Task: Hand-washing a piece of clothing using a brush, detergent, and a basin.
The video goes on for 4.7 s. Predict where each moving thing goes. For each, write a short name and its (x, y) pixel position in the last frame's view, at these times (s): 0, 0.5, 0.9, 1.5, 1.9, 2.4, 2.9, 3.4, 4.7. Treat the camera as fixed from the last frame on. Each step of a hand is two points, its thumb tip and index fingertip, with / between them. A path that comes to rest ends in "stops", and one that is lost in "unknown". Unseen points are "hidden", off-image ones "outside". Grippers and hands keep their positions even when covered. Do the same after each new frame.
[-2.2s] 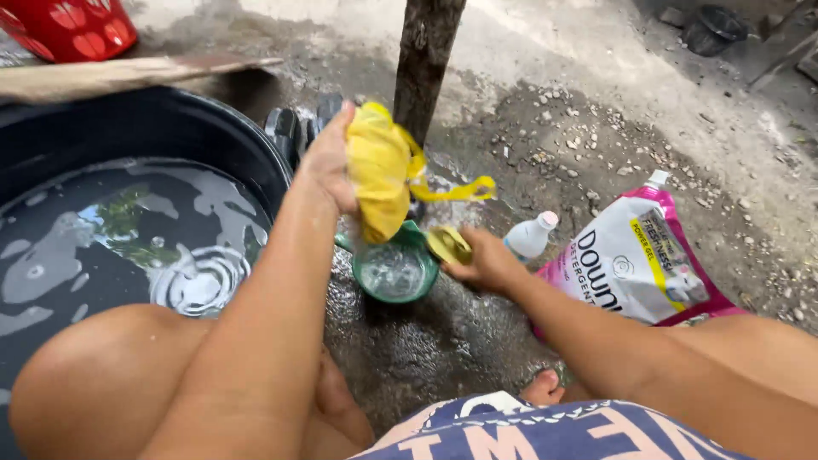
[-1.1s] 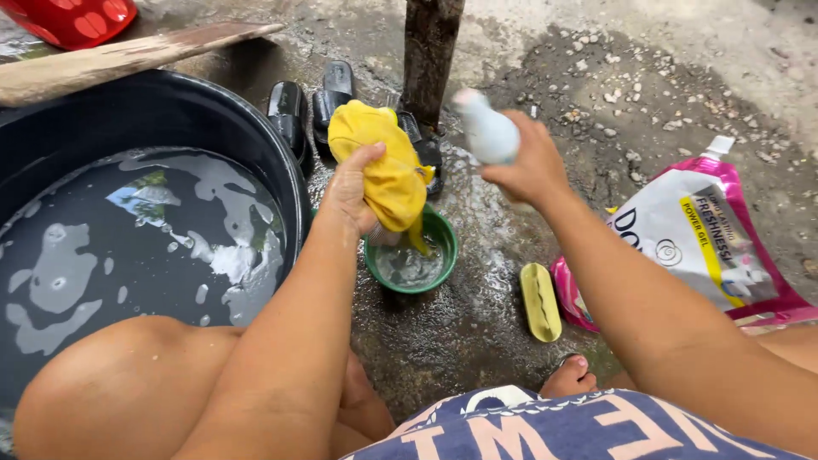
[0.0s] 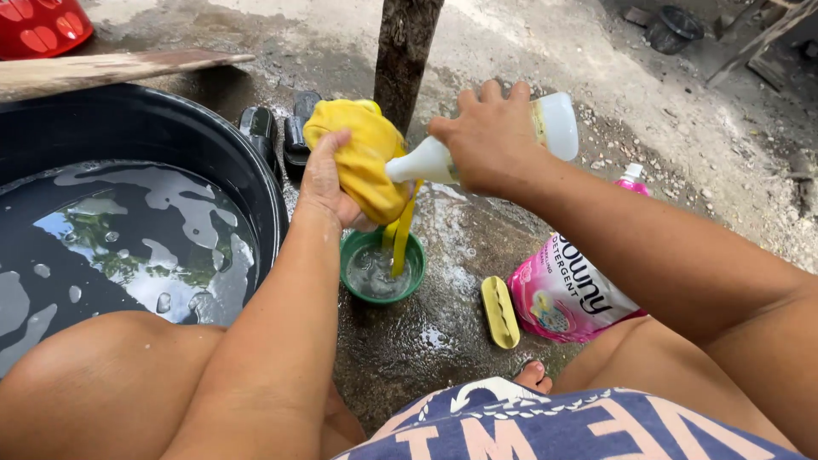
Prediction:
yellow garment with straps and striped panel: (366, 160) (379, 184) (385, 176) (348, 166) (350, 169) (367, 167) (383, 164) (374, 173) (354, 167)
yellow scrub brush: (500, 312) (500, 312) (500, 312) (497, 297) (385, 167) (390, 146) (437, 93) (427, 104) (373, 184)
white plastic bottle with blue label: (486, 144) (486, 169) (528, 226) (501, 236) stops
left hand: (352, 137)/(373, 134) (371, 142)/(375, 148) (384, 156)/(385, 146) (335, 135)/(324, 135) (341, 153)/(359, 160) (362, 143)/(373, 150) (361, 128)/(381, 135) (348, 122)/(381, 138) (334, 135)/(358, 147)
right hand: (463, 166)/(442, 139) (461, 186)/(465, 137) (497, 249)/(537, 226) (474, 282)/(487, 247) (369, 167)/(381, 124) (375, 143)/(387, 112) (416, 88)/(461, 29) (405, 125)/(436, 82) (366, 191)/(377, 133)

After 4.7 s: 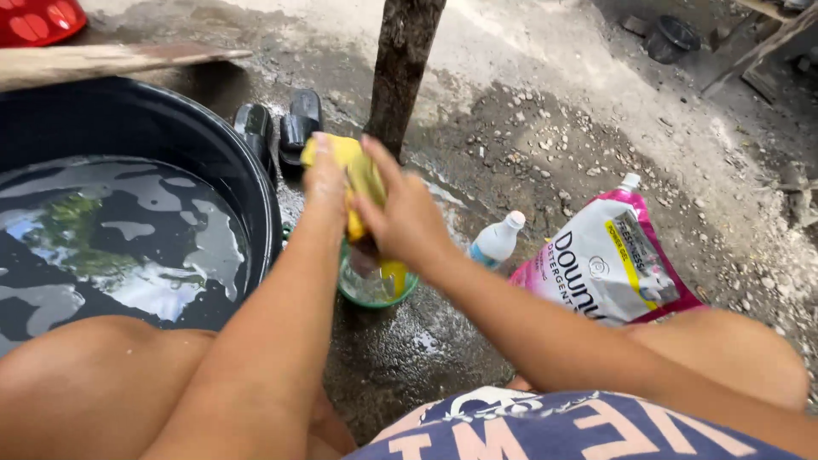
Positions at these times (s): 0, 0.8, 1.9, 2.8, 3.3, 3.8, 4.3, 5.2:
yellow garment with straps and striped panel: (348, 172) (362, 178) (377, 167) (372, 181) (365, 159) (396, 166) (419, 130) (411, 133)
yellow scrub brush: (366, 192) (390, 160) (452, 171) (428, 230) (415, 253) (469, 128) (509, 110) (501, 115)
left hand: (328, 139)/(352, 153) (326, 113)/(370, 122) (328, 102)/(371, 108) (346, 117)/(383, 128) (328, 99)/(371, 106) (375, 85)/(416, 107) (425, 120)/(370, 115) (409, 150)/(396, 133)
right hand: (359, 198)/(372, 139) (373, 166)/(403, 107) (434, 171)/(471, 117) (419, 232)/(441, 189) (400, 267)/(418, 226) (496, 78)/(447, 107) (532, 89)/(500, 96) (526, 96)/(487, 95)

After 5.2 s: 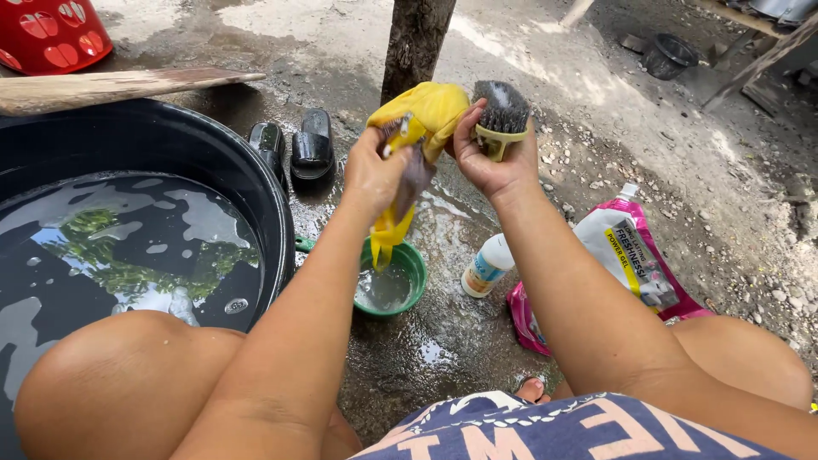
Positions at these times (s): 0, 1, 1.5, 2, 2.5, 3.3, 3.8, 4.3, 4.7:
yellow garment with straps and striped panel: (415, 134) (394, 167) (458, 136) (459, 130) (415, 157) (422, 153) (384, 182) (363, 192) (391, 241)
yellow scrub brush: (501, 115) (484, 191) (544, 106) (553, 126) (498, 162) (491, 137) (450, 172) (385, 218) (417, 220)
left hand: (414, 150)/(401, 134) (358, 112)/(392, 109) (401, 112)/(389, 121) (408, 107)/(433, 115) (360, 103)/(383, 116) (393, 128)/(419, 136) (367, 144)/(364, 150) (336, 183)/(369, 190) (376, 195)/(401, 215)
right hand: (526, 98)/(488, 98) (508, 169)/(458, 178) (577, 93)/(537, 90) (555, 122)/(544, 113) (524, 138)/(479, 146) (517, 112)/(478, 119) (429, 156)/(464, 116) (358, 217)/(371, 182) (391, 208)/(408, 182)

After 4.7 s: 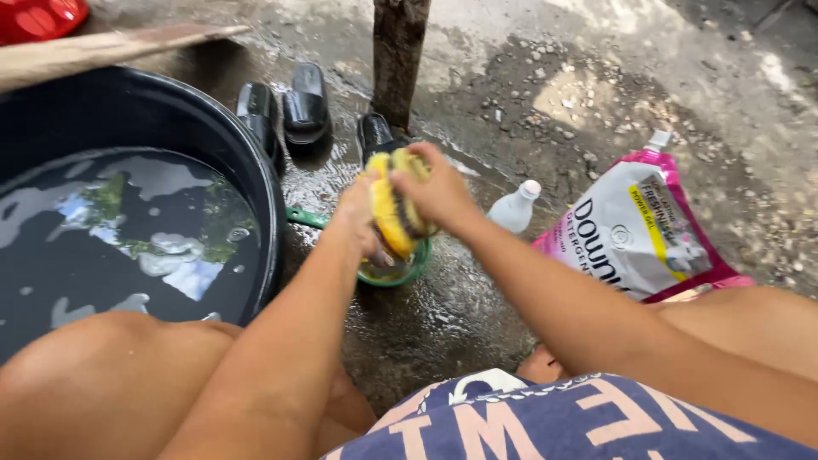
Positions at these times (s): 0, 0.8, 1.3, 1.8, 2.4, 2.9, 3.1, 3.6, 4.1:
yellow garment with straps and striped panel: (387, 215) (398, 246) (406, 224) (334, 147) (367, 174) (400, 146) (409, 130) (393, 126) (397, 208)
yellow scrub brush: (412, 192) (446, 212) (452, 197) (363, 162) (402, 165) (483, 129) (492, 124) (484, 131) (473, 118)
left hand: (367, 166)/(396, 186) (403, 231)/(399, 228) (392, 187)/(394, 187) (313, 125)/(347, 125) (341, 125)/(376, 128) (326, 58)/(406, 141) (369, 76)/(405, 89) (341, 71)/(381, 76) (394, 163)/(397, 163)
right hand: (382, 182)/(400, 150) (431, 204)/(458, 179) (428, 188)/(457, 167) (346, 168)/(368, 115) (386, 154)/(412, 119) (509, 114)/(460, 111) (526, 116)/(470, 94) (515, 117)/(462, 112) (483, 96)/(450, 99)

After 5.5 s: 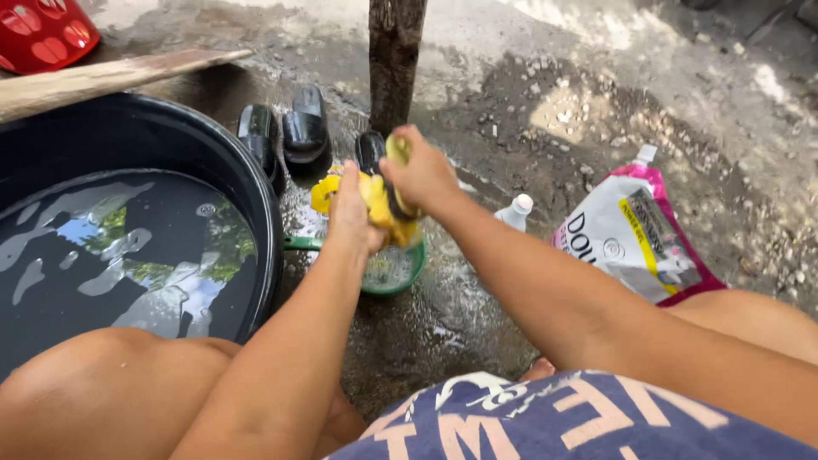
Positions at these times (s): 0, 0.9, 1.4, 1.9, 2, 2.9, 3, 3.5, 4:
yellow garment with straps and striped panel: (376, 204) (317, 190) (384, 216) (362, 183) (326, 175) (395, 195) (342, 165) (383, 161) (317, 176)
yellow scrub brush: (399, 175) (351, 215) (420, 196) (408, 169) (367, 183) (424, 178) (385, 189) (461, 155) (362, 180)
left hand: (345, 162)/(385, 162) (313, 159)/(361, 173) (365, 156)/(385, 162) (340, 139)/(366, 141) (350, 154)/(372, 153) (374, 157)/(411, 155) (355, 147)/(393, 151) (316, 113)/(392, 115) (350, 143)/(379, 141)
right hand: (374, 157)/(389, 119) (334, 225)/(348, 188) (403, 179)/(419, 159) (385, 157)/(410, 109) (361, 168)/(376, 128) (407, 154)/(426, 142) (378, 173)/(399, 155) (483, 129)/(447, 141) (339, 179)/(353, 143)

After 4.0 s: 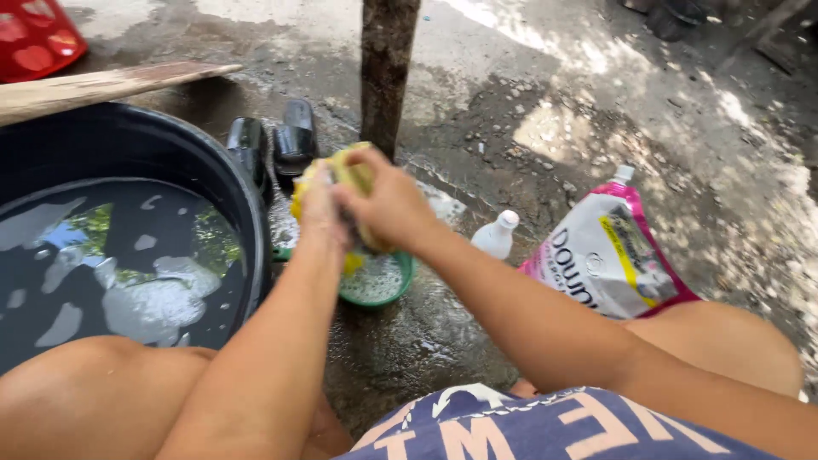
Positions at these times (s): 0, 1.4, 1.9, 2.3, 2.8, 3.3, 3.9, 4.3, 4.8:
yellow garment with straps and striped panel: (311, 189) (388, 180) (376, 173) (387, 185) (331, 166) (361, 200) (364, 202) (345, 179) (362, 217)
yellow scrub brush: (357, 194) (457, 157) (447, 152) (429, 170) (355, 197) (386, 206) (393, 210) (372, 223) (407, 232)
left hand: (344, 158)/(373, 157) (332, 141)/(361, 178) (335, 129)/(362, 132) (372, 131)/(358, 151) (306, 160)/(354, 155) (337, 174)/(372, 172) (340, 170)/(372, 173) (322, 158)/(361, 161) (338, 168)/(370, 180)
right hand: (334, 193)/(349, 158) (486, 126)/(439, 141) (468, 112)/(430, 128) (435, 130)/(408, 146) (349, 184)/(364, 134) (361, 191)/(377, 170) (362, 189)/(375, 172) (352, 218)/(371, 189) (386, 210)/(399, 202)

